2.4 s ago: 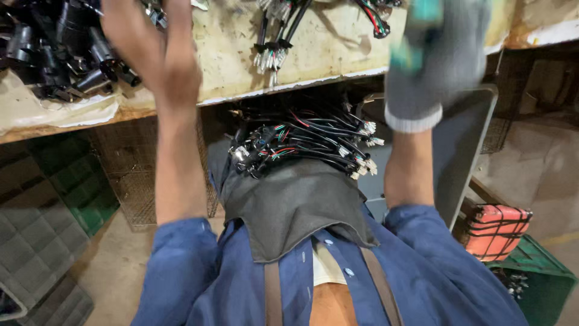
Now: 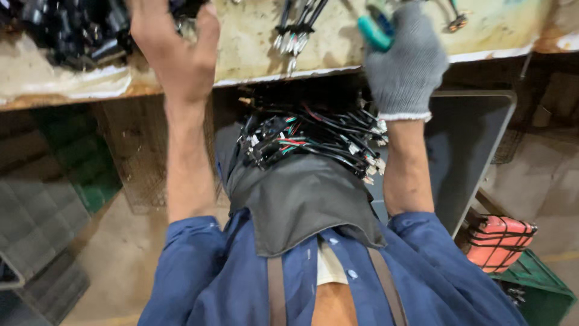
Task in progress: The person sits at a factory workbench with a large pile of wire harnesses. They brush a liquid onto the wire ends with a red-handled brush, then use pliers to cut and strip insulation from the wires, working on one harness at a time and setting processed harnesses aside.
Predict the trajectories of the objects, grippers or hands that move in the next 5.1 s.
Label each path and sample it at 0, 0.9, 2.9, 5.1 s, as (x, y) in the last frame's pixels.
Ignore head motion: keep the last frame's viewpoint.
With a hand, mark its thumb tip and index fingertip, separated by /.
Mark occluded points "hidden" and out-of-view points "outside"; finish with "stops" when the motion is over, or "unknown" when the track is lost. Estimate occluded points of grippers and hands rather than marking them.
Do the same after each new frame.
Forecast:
teal-handled pliers: (376, 29) (367, 89) (362, 48) (374, 54)
left hand: (213, 8)/outside (317, 117)/(317, 96) outside unknown
right hand: (375, 34)/(397, 18) (325, 107)/(335, 98) (367, 49)/(387, 39) (384, 63)/(400, 28)

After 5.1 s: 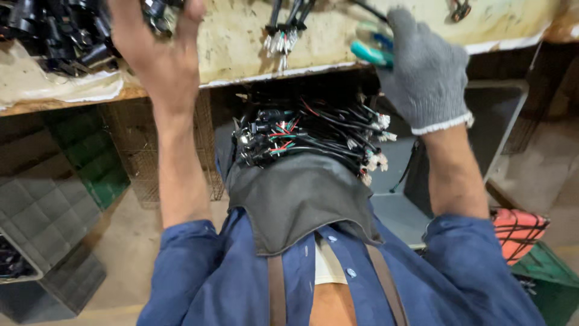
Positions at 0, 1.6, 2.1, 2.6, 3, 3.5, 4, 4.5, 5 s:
teal-handled pliers: (373, 47) hidden (379, 52) (439, 39) (394, 22) (329, 126) (423, 74) outside outside
black lock barrel: hidden hidden hidden hidden (295, 124) (293, 109) (292, 116) (282, 129) hidden
black wire harness: hidden hidden outside outside outside (309, 38) (312, 33) (347, 175) hidden

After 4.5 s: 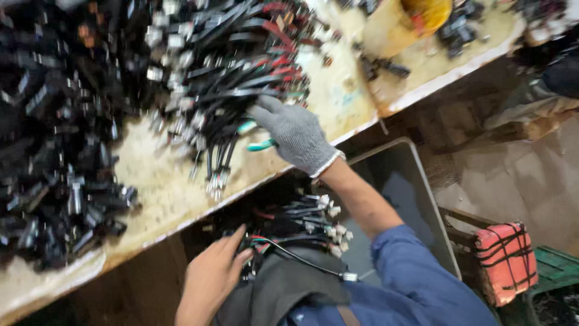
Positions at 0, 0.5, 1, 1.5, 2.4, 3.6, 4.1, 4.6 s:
teal-handled pliers: (258, 137) (242, 142) (276, 142) (274, 145) (343, 190) (262, 151) (268, 159) (287, 245)
black lock barrel: hidden hidden (119, 196) (233, 224) (245, 240) (228, 260) (240, 289) hidden
black wire harness: hidden hidden hidden (235, 145) (222, 190) (270, 215) (290, 248) hidden
black lock barrel: hidden hidden hidden (138, 219) (138, 219) (138, 219) (148, 223) (242, 238)
black wire harness: hidden hidden hidden hidden hidden (232, 152) (232, 160) (234, 186)
left hand: (244, 250)/(239, 216) (165, 186)/(142, 173) (132, 186)/(108, 182) (247, 222)/(229, 206) (261, 240)/(259, 224) (240, 272)/(251, 235) (155, 230)/(152, 212) (258, 233)/(256, 218)
right hand: (268, 133)/(256, 116) (259, 131)/(255, 124) (272, 139)/(271, 125) (283, 146)/(281, 133) (275, 214)/(279, 209) (258, 147)/(252, 131) (284, 159)/(273, 142) (272, 230)/(268, 227)

